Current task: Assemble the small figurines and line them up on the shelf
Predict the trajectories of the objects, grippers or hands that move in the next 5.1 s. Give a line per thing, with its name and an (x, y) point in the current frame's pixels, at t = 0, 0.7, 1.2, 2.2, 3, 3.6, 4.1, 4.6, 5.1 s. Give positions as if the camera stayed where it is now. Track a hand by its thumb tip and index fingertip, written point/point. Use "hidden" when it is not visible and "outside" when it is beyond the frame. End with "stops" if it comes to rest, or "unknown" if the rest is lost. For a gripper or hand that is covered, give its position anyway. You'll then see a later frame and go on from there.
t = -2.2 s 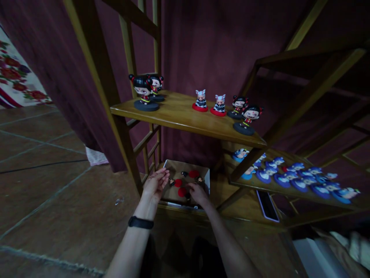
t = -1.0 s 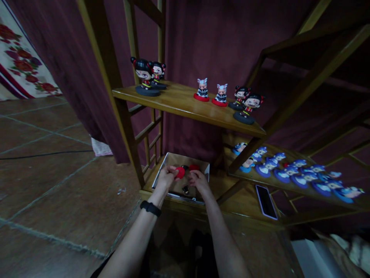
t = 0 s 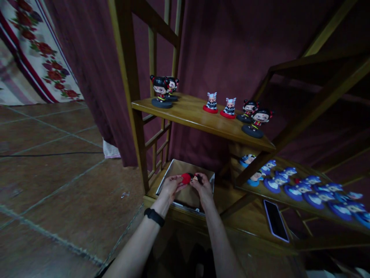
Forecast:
black-haired boy figurine: (196, 178) (193, 177) (192, 178) (190, 176) (194, 238) (198, 257) (194, 258) (190, 261) (187, 257)
round red base: (186, 178) (188, 179) (188, 179) (188, 182) (190, 216) (190, 242) (186, 242) stops
left hand: (184, 179)/(184, 177) (189, 178)/(189, 178) (188, 178)/(188, 180) (189, 180)/(188, 177) (194, 242)/(189, 231) (197, 267)/(194, 248) (194, 264)/(190, 249) (192, 268)/(187, 247) (191, 264)/(186, 246)
right hand: (194, 180)/(196, 175) (193, 179)/(195, 173) (192, 180)/(192, 174) (191, 179)/(190, 176) (195, 242)/(197, 227) (200, 268)/(198, 250) (194, 271)/(194, 257) (189, 272)/(191, 260) (189, 270)/(190, 249)

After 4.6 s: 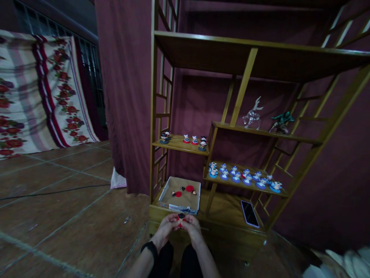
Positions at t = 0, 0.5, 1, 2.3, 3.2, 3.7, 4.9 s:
black-haired boy figurine: (181, 218) (180, 217) (181, 216) (179, 162) (188, 142) hidden (190, 143)
round red base: (180, 225) (180, 225) (180, 225) (181, 166) (187, 146) hidden (189, 148)
left hand: (182, 222)/(180, 217) (182, 221)/(180, 218) (183, 221)/(180, 217) (183, 167)/(183, 162) (194, 147)/(190, 143) unknown
right hand: (180, 221)/(182, 220) (180, 220)/(181, 216) (182, 220)/(183, 215) (189, 218)/(188, 215) (193, 217)/(191, 214) stops

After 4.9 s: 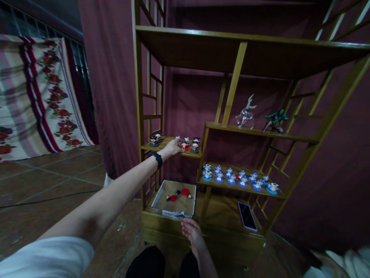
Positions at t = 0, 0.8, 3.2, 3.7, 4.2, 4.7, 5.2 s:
round red base: (186, 192) (186, 192) (186, 192) (181, 194) (179, 200) (171, 191) (170, 191)
right hand: (185, 224)/(185, 222) (187, 223)/(186, 222) (185, 192)/(186, 191) (180, 193)/(181, 194) (180, 196)/(179, 196) (188, 192)/(186, 189) (187, 198)/(185, 195)

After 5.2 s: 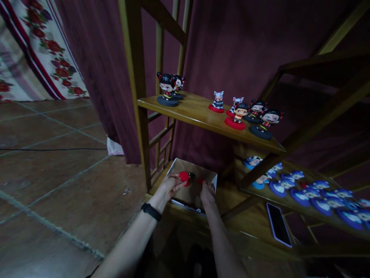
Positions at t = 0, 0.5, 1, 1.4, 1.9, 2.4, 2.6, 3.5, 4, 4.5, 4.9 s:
black-haired figurine in red: (204, 184) (199, 184) (199, 183) (197, 183) (196, 186) (197, 184) (194, 180) (194, 182) (196, 182) (191, 178) (193, 180)
round red base: (184, 177) (192, 183) (193, 182) (191, 183) (192, 185) (192, 185) (193, 186) (193, 189) (196, 178) (190, 186) (192, 188)
left hand: (181, 180)/(182, 176) (191, 185)/(190, 183) (194, 182)/(193, 182) (194, 182)/(193, 182) (194, 183)/(191, 184) (195, 185)/(191, 185) (194, 184)/(191, 183) (194, 186)/(191, 183) (194, 181)/(193, 176) (192, 181)/(190, 179) (194, 184)/(191, 181)
right hand: (204, 188)/(202, 183) (200, 187)/(202, 181) (199, 185)/(201, 180) (198, 186)/(199, 180) (196, 187)/(197, 182) (196, 187)/(197, 179) (197, 186)/(199, 180) (196, 185)/(197, 182) (198, 184)/(200, 175) (195, 184)/(195, 181) (195, 184)/(195, 183)

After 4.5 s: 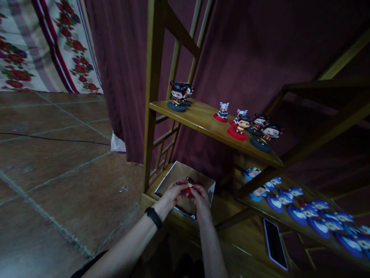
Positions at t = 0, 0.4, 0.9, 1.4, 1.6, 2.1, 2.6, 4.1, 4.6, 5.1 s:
black-haired figurine in red: (190, 183) (191, 185) (192, 189) (192, 191) (192, 186) (192, 191) (192, 184) (192, 185) (190, 186) (176, 224)
round red base: (188, 191) (189, 192) (192, 185) (193, 185) (191, 190) (194, 185) (191, 192) (191, 195) (191, 193) (176, 235)
left hand: (191, 185)/(188, 184) (192, 189)/(190, 185) (192, 190)/(191, 182) (192, 187)/(191, 183) (192, 186)/(191, 184) (193, 189)/(192, 184) (193, 187)/(191, 184) (192, 190)/(190, 187) (190, 193)/(188, 190) (175, 235)/(171, 227)
right hand: (193, 189)/(193, 186) (193, 189)/(193, 188) (192, 190)/(196, 184) (194, 190)/(197, 183) (193, 190)/(195, 183) (198, 188)/(198, 183) (196, 189)/(196, 184) (195, 191)/(195, 191) (202, 202)/(201, 198) (199, 258)/(197, 252)

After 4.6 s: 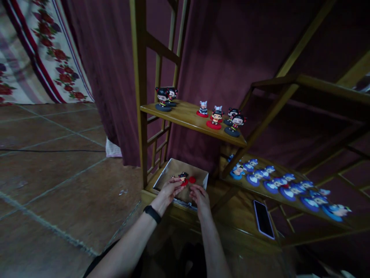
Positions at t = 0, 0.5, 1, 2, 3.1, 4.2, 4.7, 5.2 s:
black-haired figurine in red: (183, 177) (172, 205) (177, 232) (179, 227) (181, 228) (180, 224) (180, 225) (180, 229)
round red base: (184, 183) (172, 214) (176, 242) (175, 240) (178, 240) (177, 234) (178, 236) (180, 226)
left hand: (183, 183)/(182, 181) (171, 214)/(168, 208) (177, 240)/(175, 232) (180, 230)/(176, 228) (181, 237)/(178, 228) (178, 229)/(178, 224) (180, 231)/(179, 226) (180, 236)/(179, 224)
right hand: (195, 188)/(194, 186) (193, 230)/(192, 227) (185, 238)/(184, 229) (177, 237)/(178, 232) (180, 238)/(183, 234) (183, 231)/(183, 227) (183, 231)/(183, 228) (184, 235)/(185, 222)

